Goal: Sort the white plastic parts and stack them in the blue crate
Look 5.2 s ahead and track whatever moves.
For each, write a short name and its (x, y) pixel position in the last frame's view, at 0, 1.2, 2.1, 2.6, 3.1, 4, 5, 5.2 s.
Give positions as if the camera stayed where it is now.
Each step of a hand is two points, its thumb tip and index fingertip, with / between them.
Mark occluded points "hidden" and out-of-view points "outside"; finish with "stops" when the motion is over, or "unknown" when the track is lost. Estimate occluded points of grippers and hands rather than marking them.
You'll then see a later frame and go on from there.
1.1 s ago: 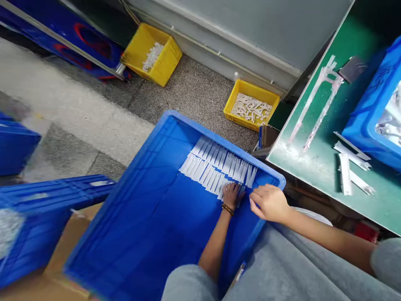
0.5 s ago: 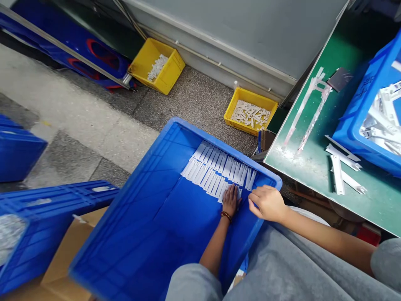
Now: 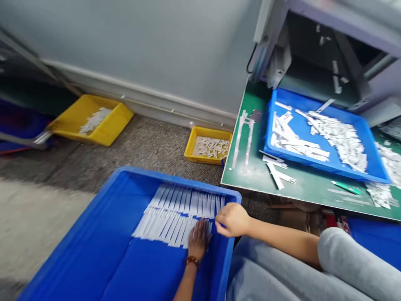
white plastic strip: (275, 176) (282, 164) (204, 241) (219, 225) (217, 236) hidden hidden hidden
white plastic strip: (285, 176) (293, 176) (218, 210) hidden hidden hidden (213, 214) (213, 214)
left hand: (209, 232)/(207, 218) (277, 168)/(275, 173) (207, 244)/(206, 239) (222, 234)/(221, 230) (217, 247)/(219, 237) (223, 238)/(227, 234) (230, 214)/(226, 211) (231, 213)/(228, 209)
right hand: (215, 225)/(221, 225) (302, 179)/(297, 180) (228, 204)/(227, 205) (214, 217)/(215, 213) (221, 226)/(220, 220) (220, 222)/(219, 222) (232, 213)/(223, 213) (232, 214)/(223, 214)

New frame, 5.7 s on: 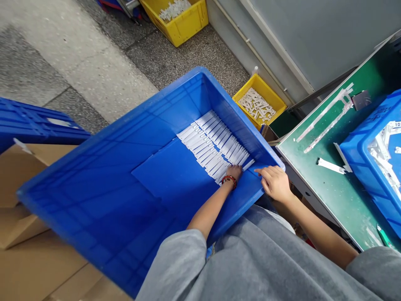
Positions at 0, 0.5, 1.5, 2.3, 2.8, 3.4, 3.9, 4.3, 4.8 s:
left hand: (244, 173)/(242, 169) (229, 175)/(229, 174) (228, 172)/(230, 169) (221, 161)/(220, 158) (218, 157)/(217, 153) (214, 151)/(212, 148) (212, 147)/(210, 144) (205, 142)/(202, 139) (200, 136)/(197, 132)
right hand: (262, 177)/(253, 173) (262, 177)/(255, 175) (263, 177)/(257, 177) (263, 177)/(257, 177) (263, 178)/(257, 177) (263, 179)/(258, 179) (262, 182)/(258, 182) stops

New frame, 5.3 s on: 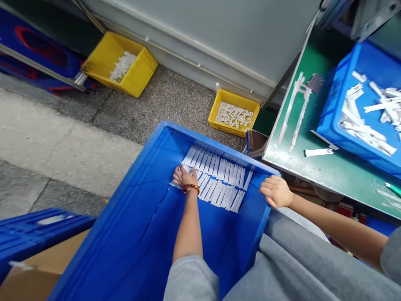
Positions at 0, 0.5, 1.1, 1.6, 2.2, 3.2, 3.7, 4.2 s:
left hand: (193, 168)/(184, 164) (234, 189)/(232, 182) (241, 191)/(244, 183) (242, 191)/(244, 184) (181, 187)/(177, 180) (186, 170)/(182, 170) (188, 171)/(184, 170) (190, 173)/(189, 171)

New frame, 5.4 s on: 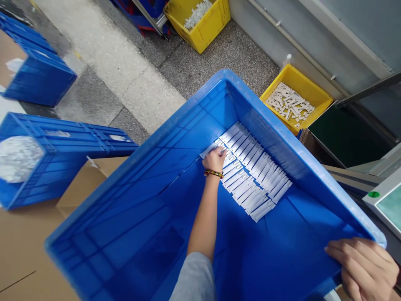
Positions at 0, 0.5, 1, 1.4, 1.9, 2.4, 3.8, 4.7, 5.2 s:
left hand: (225, 152)/(224, 151) (232, 158)/(230, 155) (233, 159)/(231, 155) (239, 167)/(237, 160) (242, 170)/(240, 165) (243, 173)/(241, 167) (244, 180)/(247, 176) (245, 181)/(246, 177) (251, 185)/(250, 181)

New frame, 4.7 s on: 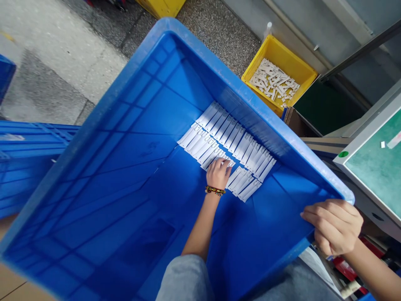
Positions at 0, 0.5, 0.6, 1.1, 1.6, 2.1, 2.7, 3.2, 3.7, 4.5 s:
left hand: (229, 166)/(230, 162) (235, 169)/(235, 165) (240, 172)/(239, 168) (240, 175)/(243, 170) (241, 175)/(243, 169) (239, 174)/(241, 168) (237, 173)/(239, 167) (240, 175)/(239, 169) (243, 181)/(242, 176) (240, 183)/(245, 178)

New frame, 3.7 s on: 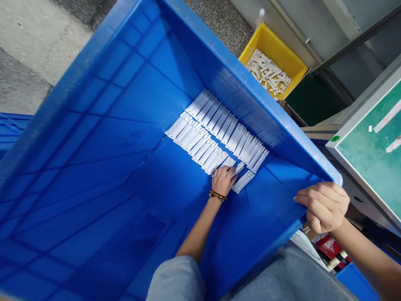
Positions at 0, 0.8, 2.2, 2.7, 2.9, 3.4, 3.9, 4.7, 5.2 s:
left hand: (236, 174)/(235, 169) (233, 175)/(238, 170) (235, 182)/(237, 175) (236, 181)/(237, 175) (236, 182)/(238, 174) (237, 183)/(239, 175) (236, 183)/(238, 175) (236, 183)/(238, 175) (232, 180)/(233, 172)

